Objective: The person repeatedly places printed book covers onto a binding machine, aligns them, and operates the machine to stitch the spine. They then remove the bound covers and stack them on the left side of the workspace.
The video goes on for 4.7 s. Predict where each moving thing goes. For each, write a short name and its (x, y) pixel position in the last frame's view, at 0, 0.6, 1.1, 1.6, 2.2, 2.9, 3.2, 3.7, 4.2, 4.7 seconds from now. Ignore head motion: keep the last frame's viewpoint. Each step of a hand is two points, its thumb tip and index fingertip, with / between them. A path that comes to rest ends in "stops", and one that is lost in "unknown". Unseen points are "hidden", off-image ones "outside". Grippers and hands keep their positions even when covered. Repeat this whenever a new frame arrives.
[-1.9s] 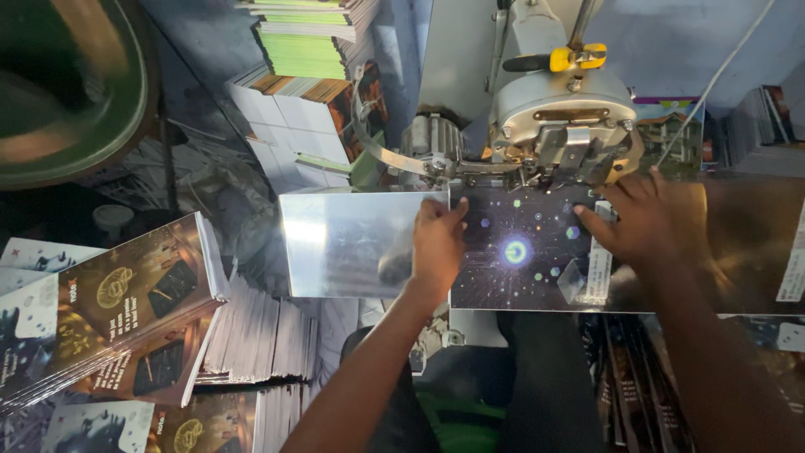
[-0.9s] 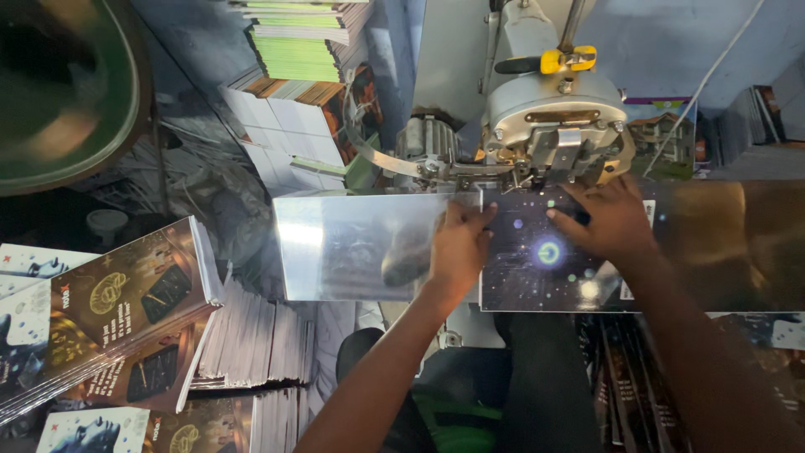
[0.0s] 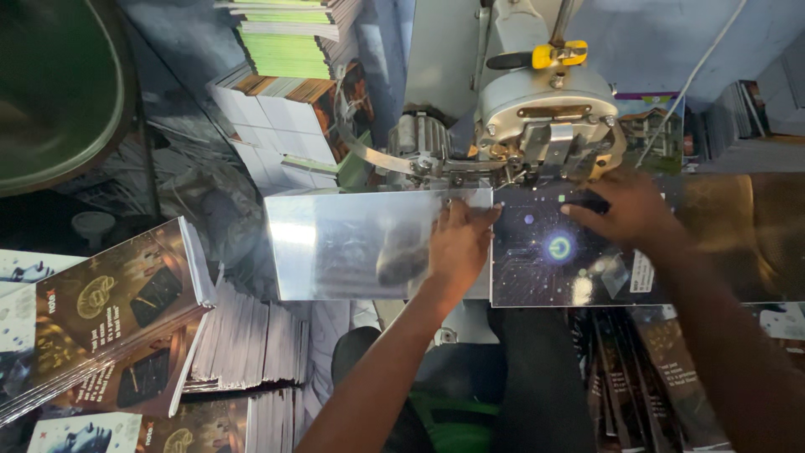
long blue and brown booklet: (673, 240) (693, 236) (761, 256) (793, 292) outside outside (783, 318) (770, 330) stops
left hand: (490, 236)/(501, 209) (491, 240)/(507, 203) (494, 245)/(507, 205) (499, 244)/(513, 205) (500, 248)/(515, 207) (499, 248)/(513, 207) (499, 247)/(512, 207) (496, 248)/(509, 206) (467, 250)/(474, 216) (368, 258)/(366, 221)
right hand: (568, 216)/(575, 183) (675, 219)/(658, 160) (755, 230)/(753, 191) outside outside (706, 313)/(738, 275) (714, 281)/(744, 242) (623, 240)/(645, 195) (501, 244)/(496, 211) (406, 233)/(402, 194)

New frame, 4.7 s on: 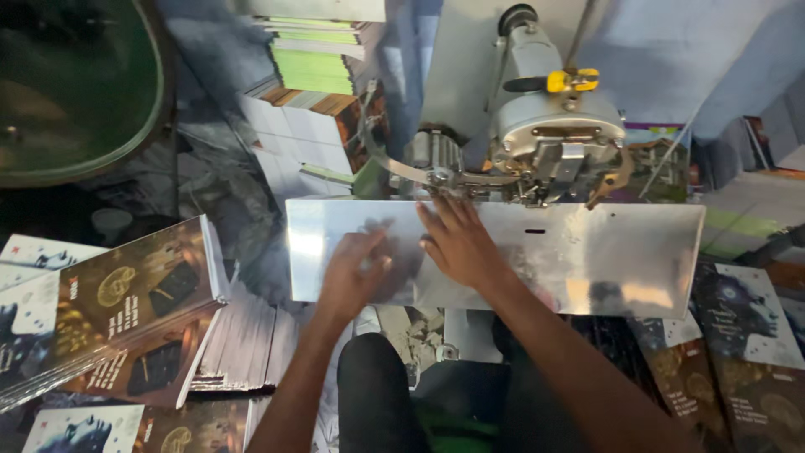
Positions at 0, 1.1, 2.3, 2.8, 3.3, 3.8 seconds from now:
long blue and brown booklet: (65, 317) (38, 331) (17, 356) (36, 368) (68, 368) (123, 340)
left hand: (384, 264)/(385, 229) (235, 312)/(188, 280) (198, 354)/(188, 324) (253, 358)/(241, 331) (305, 369)/(290, 332) (280, 274)/(260, 252)
right hand: (422, 243)/(421, 205) (415, 238)/(416, 199) (388, 259)/(393, 220) (278, 301)/(273, 312) (297, 306)/(292, 288) (363, 278)/(354, 254)

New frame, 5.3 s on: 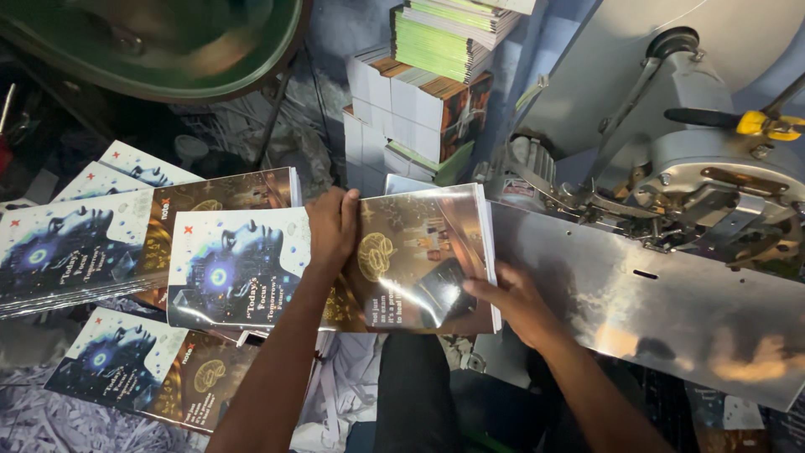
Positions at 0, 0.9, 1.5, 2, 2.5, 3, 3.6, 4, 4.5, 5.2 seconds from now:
long blue and brown booklet: (327, 264) (349, 269) (364, 272) (371, 261) (364, 257) (343, 257) (319, 263) (278, 247) (301, 170) (395, 217)
left hand: (353, 191)/(348, 203) (312, 205)/(298, 216) (241, 196)/(231, 209) (208, 249)/(212, 271) (165, 283)/(161, 261) (123, 199)/(109, 177) (87, 179)/(71, 158) (31, 146)/(15, 124) (89, 29)/(78, 15) (268, 113)/(265, 105)
right hand: (468, 286)/(466, 260) (512, 300)/(503, 290) (538, 306)/(528, 300) (539, 302)/(532, 295) (543, 288)/(533, 281) (600, 271)/(546, 290) (562, 294)/(548, 294) (525, 303)/(503, 289) (490, 242)/(478, 239) (563, 239)/(559, 257)

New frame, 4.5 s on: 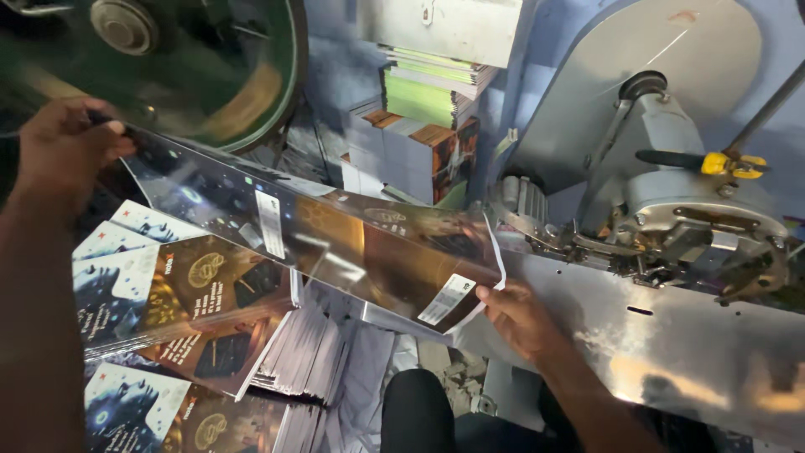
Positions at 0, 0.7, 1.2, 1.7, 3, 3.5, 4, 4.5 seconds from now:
long blue and brown booklet: (302, 233) (395, 268) (432, 286) (455, 297) (484, 306) (495, 309) (528, 318) (550, 323)
left hand: (118, 125)/(110, 113) (274, 178)/(271, 170) (320, 203)/(318, 195) (335, 216)/(332, 207) (358, 222)/(355, 212) (371, 228)/(361, 216) (401, 237)/(389, 222) (415, 240)/(403, 225)
right hand: (485, 290)/(474, 288) (558, 282)/(558, 300) (607, 294)/(607, 304) (634, 302)/(628, 309) (666, 321)/(673, 286) (679, 324)/(686, 291) (720, 331)/(735, 297) (743, 337)/(753, 299)

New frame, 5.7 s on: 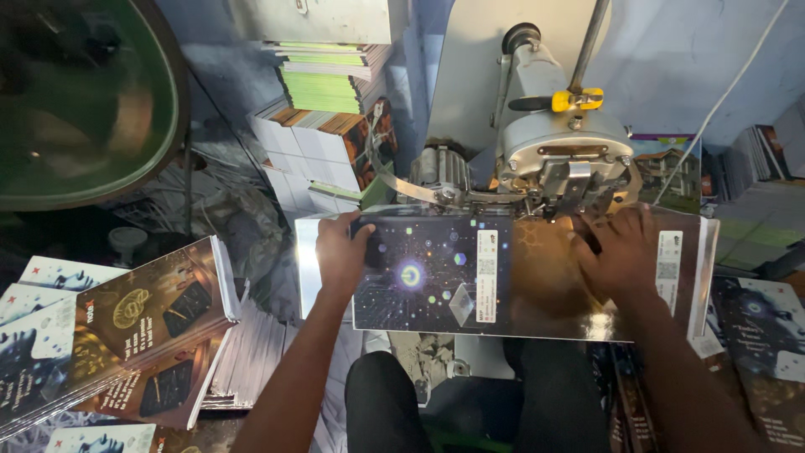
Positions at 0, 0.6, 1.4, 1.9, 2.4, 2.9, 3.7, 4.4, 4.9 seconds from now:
long blue and brown booklet: (513, 276) (521, 277) (565, 278) (577, 278) stops
yellow and black pliers: (558, 101) (558, 101) (558, 101) (558, 101) (558, 101) (558, 101) (564, 103) (582, 103) (745, 112)
left hand: (370, 230)/(355, 213) (378, 231)/(352, 207) (406, 247)/(404, 230) (416, 247)/(416, 231) (420, 248)/(419, 232) stops
right hand: (573, 240)/(584, 212) (580, 241)/(595, 214) (554, 239)/(566, 211) (567, 241)/(582, 213) (570, 242)/(587, 214) (639, 216)/(633, 209) (587, 107)/(589, 81) (606, 112)/(608, 87) (783, 141)/(788, 131)

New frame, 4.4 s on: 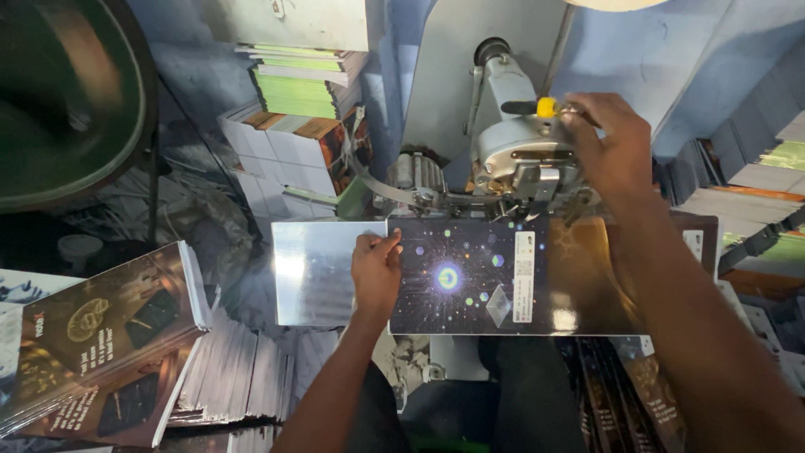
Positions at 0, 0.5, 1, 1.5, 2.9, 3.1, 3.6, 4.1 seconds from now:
long blue and brown booklet: (548, 277) (548, 276) (550, 277) (548, 274) (563, 273) (569, 275) (582, 277) (600, 275)
yellow and black pliers: (547, 108) (687, 121) (738, 173) (764, 191) hidden hidden hidden hidden
left hand: (396, 248)/(399, 231) (396, 247)/(399, 231) (397, 245)/(400, 232) (395, 245)/(399, 231) (410, 246)/(412, 229) (416, 248)/(419, 233) (428, 250)/(432, 233) (443, 251)/(447, 233)
right hand: (569, 117)/(571, 94) (720, 147)/(724, 138) (753, 211)/(737, 195) (770, 230)/(750, 213) (551, 225)/(557, 219) (532, 240)/(539, 213) (545, 244)/(556, 216) (562, 243)/(572, 220)

